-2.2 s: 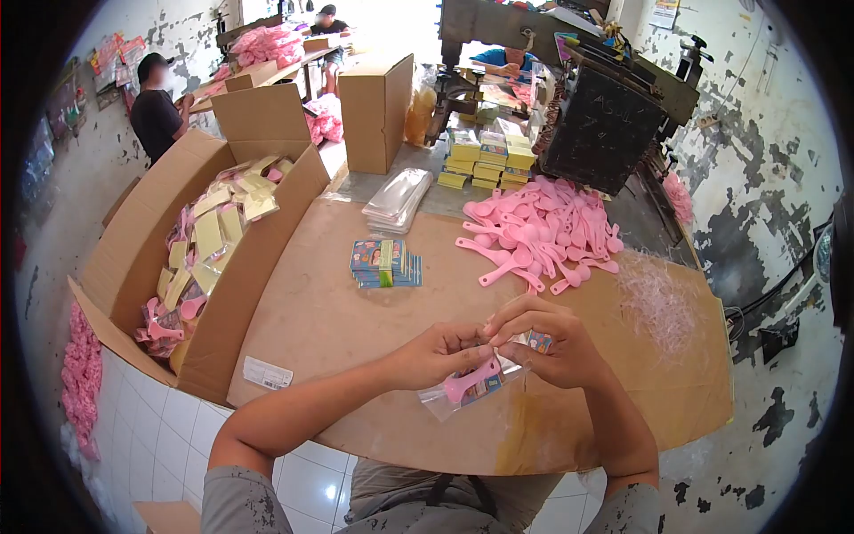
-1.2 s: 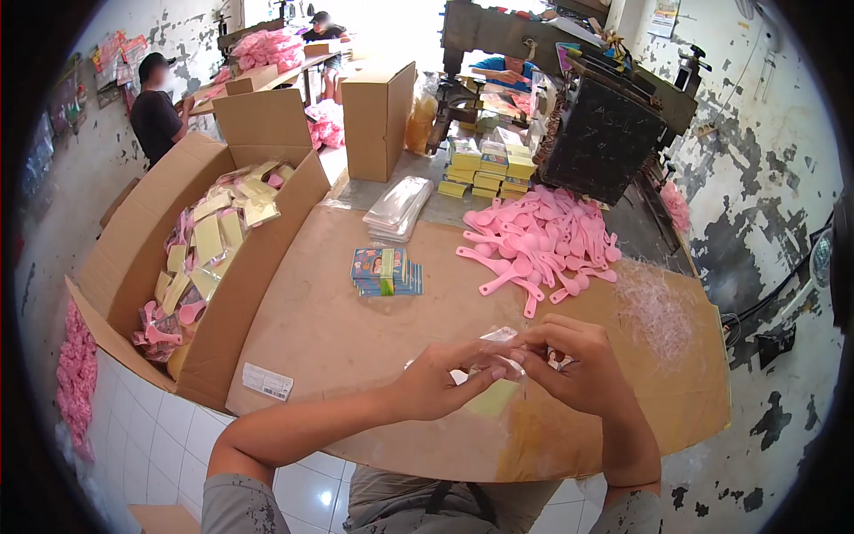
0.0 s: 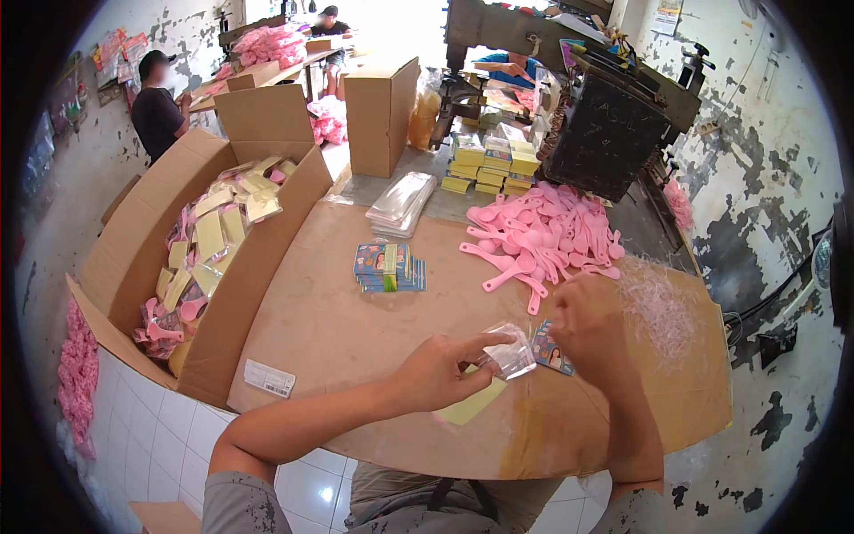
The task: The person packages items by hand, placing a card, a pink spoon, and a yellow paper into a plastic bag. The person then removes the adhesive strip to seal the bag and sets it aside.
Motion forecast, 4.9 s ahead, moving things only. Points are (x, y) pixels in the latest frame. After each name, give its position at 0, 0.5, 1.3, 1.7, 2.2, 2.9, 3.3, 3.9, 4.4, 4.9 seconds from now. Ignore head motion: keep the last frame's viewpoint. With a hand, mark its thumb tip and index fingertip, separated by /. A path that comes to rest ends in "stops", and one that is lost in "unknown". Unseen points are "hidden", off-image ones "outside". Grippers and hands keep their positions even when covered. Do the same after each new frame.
clear plastic bag: (472, 390) (482, 369) (488, 359) (491, 361) (502, 364) (503, 367) (506, 346) hidden hidden hidden
blue printed card with yellow back: (471, 399) (480, 378) (488, 367) (491, 367) (502, 369) (503, 370) (506, 347) hidden hidden hidden
pink plastic spoon: hidden hidden (490, 360) (491, 362) (501, 365) (501, 372) (504, 347) hidden hidden hidden
left hand: (488, 372)/(510, 334) (492, 340)/(498, 309) (487, 327)/(498, 324) (490, 334)/(497, 327) (486, 341)/(495, 333) (488, 347)/(496, 336) (491, 344)/(494, 331) (327, 206)/(312, 176) (276, 223)/(275, 208) (325, 181)/(323, 166)
right hand: (559, 316)/(566, 308) (679, 317)/(674, 299) (652, 313)/(657, 295) (512, 353)/(505, 332) (527, 346)/(522, 338) (525, 348)/(520, 333) (528, 349)/(523, 321) (567, 348)/(568, 325) (569, 351)/(569, 325) (573, 351)/(573, 330)

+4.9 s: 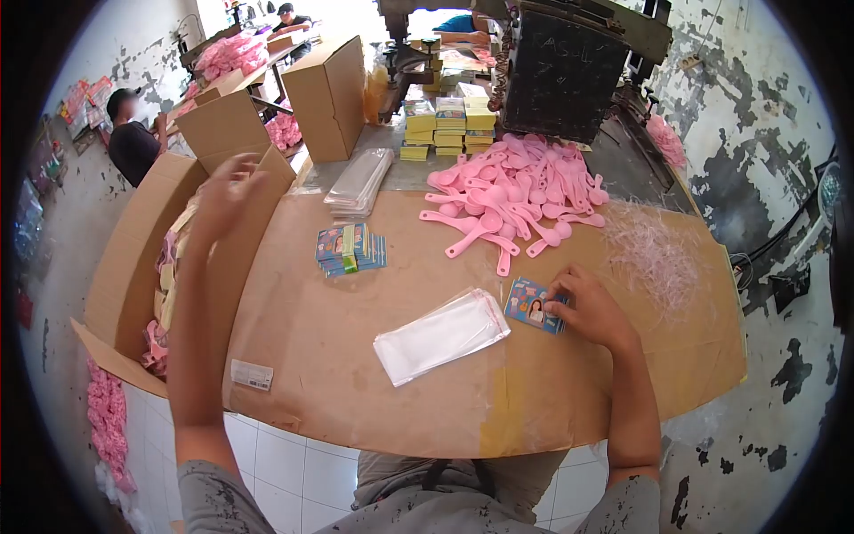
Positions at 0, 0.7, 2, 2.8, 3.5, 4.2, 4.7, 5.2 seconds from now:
clear plastic bag: (440, 336) (445, 342) (438, 353) (446, 354) (435, 345) (443, 350) (445, 361) (462, 330)
blue printed card with yellow back: (536, 306) (502, 303) (504, 310) (477, 326) (441, 341) (446, 345) (445, 366) (441, 372)
pink plastic spoon: hidden hidden hidden hidden hidden (492, 297) (439, 361) (462, 327)
left hand: (265, 180)/(264, 165) (441, 310)/(435, 302) (455, 319)/(465, 286) (463, 335)/(472, 290) (449, 309)/(458, 287) (456, 319)/(465, 296) (456, 335)/(476, 307) (464, 352)/(472, 306)
right hand: (552, 312)/(549, 289) (521, 310)/(518, 288) (518, 301)/(515, 276) (498, 314)/(497, 302) (514, 235)/(517, 226) (520, 271)/(512, 258) (481, 331)/(470, 325) (479, 317)/(479, 305)

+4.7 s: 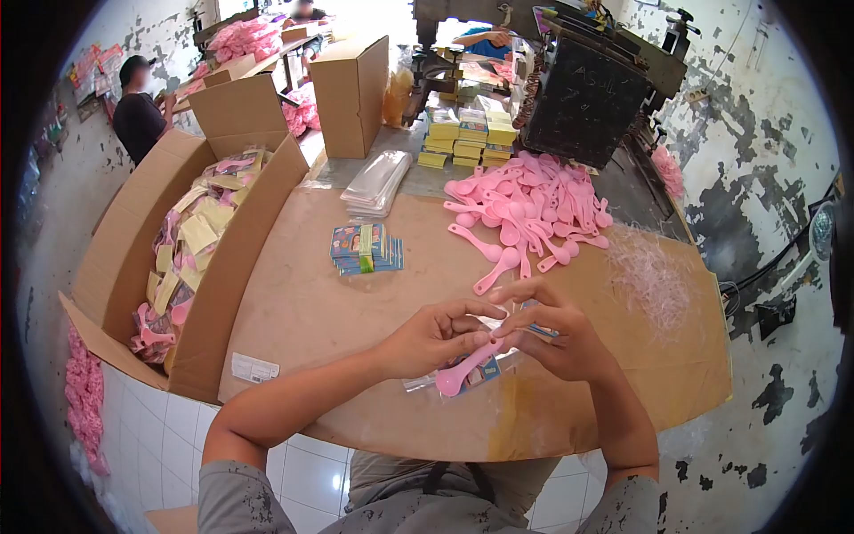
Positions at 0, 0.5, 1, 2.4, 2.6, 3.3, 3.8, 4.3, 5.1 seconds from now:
clear plastic bag: (467, 366) (491, 337) (470, 368) (476, 352) (480, 343) (489, 340) (488, 345) (484, 347) (311, 155)
blue printed card with yellow back: (472, 370) (470, 376) (467, 382) (475, 358) (478, 348) (489, 345) (488, 349) (483, 350) (306, 159)
pink plastic spoon: (467, 364) (499, 333) hidden (481, 346) (483, 339) hidden hidden hidden (323, 144)
left hand: (484, 340)/(501, 315) (495, 356)/(506, 314) (480, 342)/(486, 309) (477, 317)/(487, 306) (475, 313)/(483, 299) (468, 317)/(473, 306) (463, 322)/(472, 314) (471, 317)/(475, 308) (325, 206)/(346, 186)
right hand: (512, 337)/(503, 332) (521, 324)/(521, 312) (497, 325)/(489, 307) (520, 332)/(517, 305) (502, 317)/(495, 302) (517, 316)/(511, 309) (518, 320)/(510, 313) (513, 326)/(506, 312) (555, 297)/(559, 274)

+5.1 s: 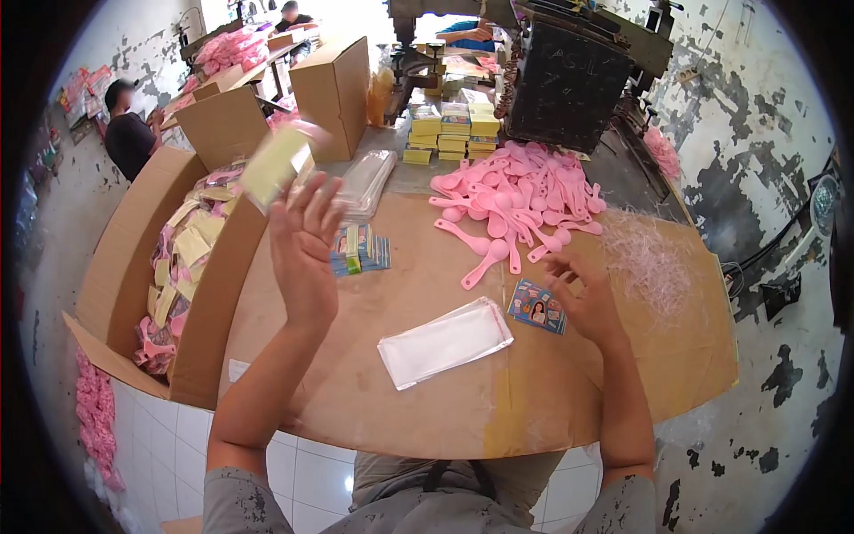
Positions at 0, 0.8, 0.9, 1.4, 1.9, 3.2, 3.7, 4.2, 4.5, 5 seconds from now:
clear plastic bag: (444, 343) (452, 342) (447, 340) (437, 344) (439, 353) (438, 345) (436, 346) (441, 359) (441, 369) (466, 344)
blue printed card with yellow back: (539, 307) (520, 325) (486, 354) (503, 310) (502, 323) (448, 336) (449, 338) (449, 356) (447, 368) (453, 376)
pink plastic spoon: hidden hidden hidden hidden hidden (522, 246) (497, 304) (449, 353) (446, 374) (474, 342)
left hand: (299, 211)/(320, 190) (449, 314)/(446, 303) (443, 305)/(440, 300) (453, 309)/(448, 276) (466, 334)/(468, 292) (455, 315)/(464, 303) (459, 320)/(468, 303) (464, 325)/(475, 313) (466, 339)/(483, 324) (470, 355)/(486, 319)
right hand: (543, 287)/(547, 263) (523, 327)/(517, 318) (505, 341)/(498, 336) (513, 307)/(509, 290) (511, 317)/(502, 290) (528, 259)/(530, 252) (535, 286)/(528, 283) (502, 308)/(498, 287) (492, 331)/(488, 325) (495, 325)/(492, 312)

